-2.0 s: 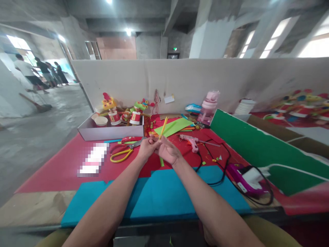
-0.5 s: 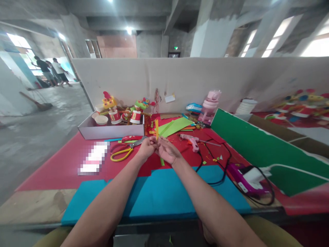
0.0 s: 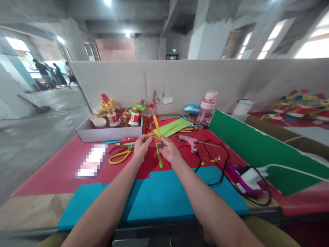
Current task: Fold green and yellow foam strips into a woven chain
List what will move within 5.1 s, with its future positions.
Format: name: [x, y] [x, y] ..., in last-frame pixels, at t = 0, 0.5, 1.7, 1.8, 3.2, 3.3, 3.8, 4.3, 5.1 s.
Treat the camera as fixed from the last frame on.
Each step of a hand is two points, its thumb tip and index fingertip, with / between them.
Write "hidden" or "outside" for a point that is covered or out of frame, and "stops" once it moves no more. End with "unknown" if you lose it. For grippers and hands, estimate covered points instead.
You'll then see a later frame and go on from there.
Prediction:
yellow foam strip: [157, 127] [152, 128] [138, 126] [138, 126] [151, 128] [152, 128] [152, 129] [153, 128] [160, 128]
green foam strip: [158, 138] [165, 137] [155, 129] [155, 130] [167, 137] [167, 139] [160, 141] [145, 142] [145, 138]
left hand: [154, 137]/[153, 137] [156, 139]/[154, 140] [147, 135]/[145, 137] [147, 135]/[145, 137] [154, 139]/[153, 142] stops
right hand: [160, 137]/[163, 137] [154, 140]/[155, 141] [159, 134]/[157, 135] [158, 135]/[157, 134] [157, 139]/[156, 140] stops

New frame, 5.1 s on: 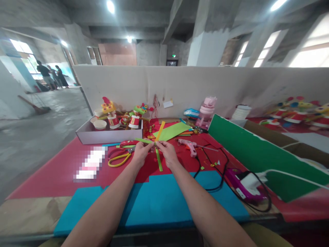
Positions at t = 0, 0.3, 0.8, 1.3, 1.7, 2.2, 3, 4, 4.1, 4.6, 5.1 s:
yellow foam strip: [160, 132] [160, 132] [160, 132] [161, 133] [165, 136] [168, 140] [167, 143] [167, 142] [167, 141] [165, 139] [152, 147]
green foam strip: [145, 141] [145, 141] [145, 140] [146, 138] [149, 137] [153, 133] [150, 135] [151, 135] [152, 135] [149, 134] [152, 133]

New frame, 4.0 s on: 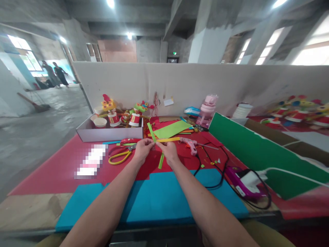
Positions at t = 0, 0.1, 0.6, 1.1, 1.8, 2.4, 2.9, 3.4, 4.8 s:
yellow foam strip: [168, 140] [168, 139] [166, 137] [153, 144] [146, 143] [148, 134] [151, 132] [151, 132] [157, 130]
green foam strip: [152, 132] [152, 132] [150, 131] [152, 131] [157, 130] [160, 135] [164, 138] [166, 138] [151, 143]

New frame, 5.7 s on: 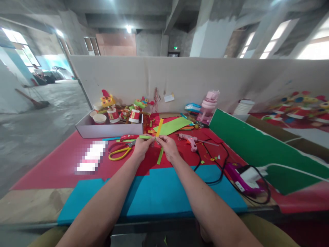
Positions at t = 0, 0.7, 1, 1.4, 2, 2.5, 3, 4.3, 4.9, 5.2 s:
yellow foam strip: [160, 128] [159, 128] [161, 128] [161, 129] [162, 130] [162, 130] [162, 130] [165, 135] [162, 134] [157, 136]
green foam strip: [147, 137] [146, 137] [147, 135] [146, 135] [147, 135] [146, 135] [146, 135] [151, 131] stops

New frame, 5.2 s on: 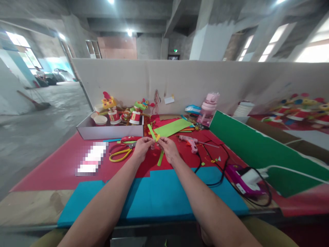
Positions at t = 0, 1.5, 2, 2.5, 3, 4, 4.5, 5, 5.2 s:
yellow foam strip: [158, 138] [148, 142] [148, 141] [148, 140] [147, 141] [153, 132] stops
green foam strip: [152, 132] [155, 131] [156, 131] [156, 131] [156, 131] [162, 137] [164, 137] stops

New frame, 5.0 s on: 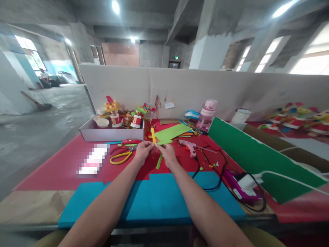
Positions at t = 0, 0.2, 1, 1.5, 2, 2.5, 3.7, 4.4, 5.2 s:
left hand: [156, 143]/[155, 146] [156, 142]/[154, 145] [149, 136]/[152, 141] [152, 137]/[154, 142] [155, 140]/[154, 143] [157, 140]/[156, 142] [156, 140]/[154, 143] [154, 139]/[152, 142] [157, 141]/[155, 144]
right hand: [155, 143]/[155, 145] [157, 143]/[156, 145] [155, 141]/[155, 143] [156, 142]/[155, 144] [155, 142]/[155, 145] [159, 140]/[158, 142] [163, 137]/[164, 142] [170, 136]/[171, 138] [158, 142]/[158, 141]

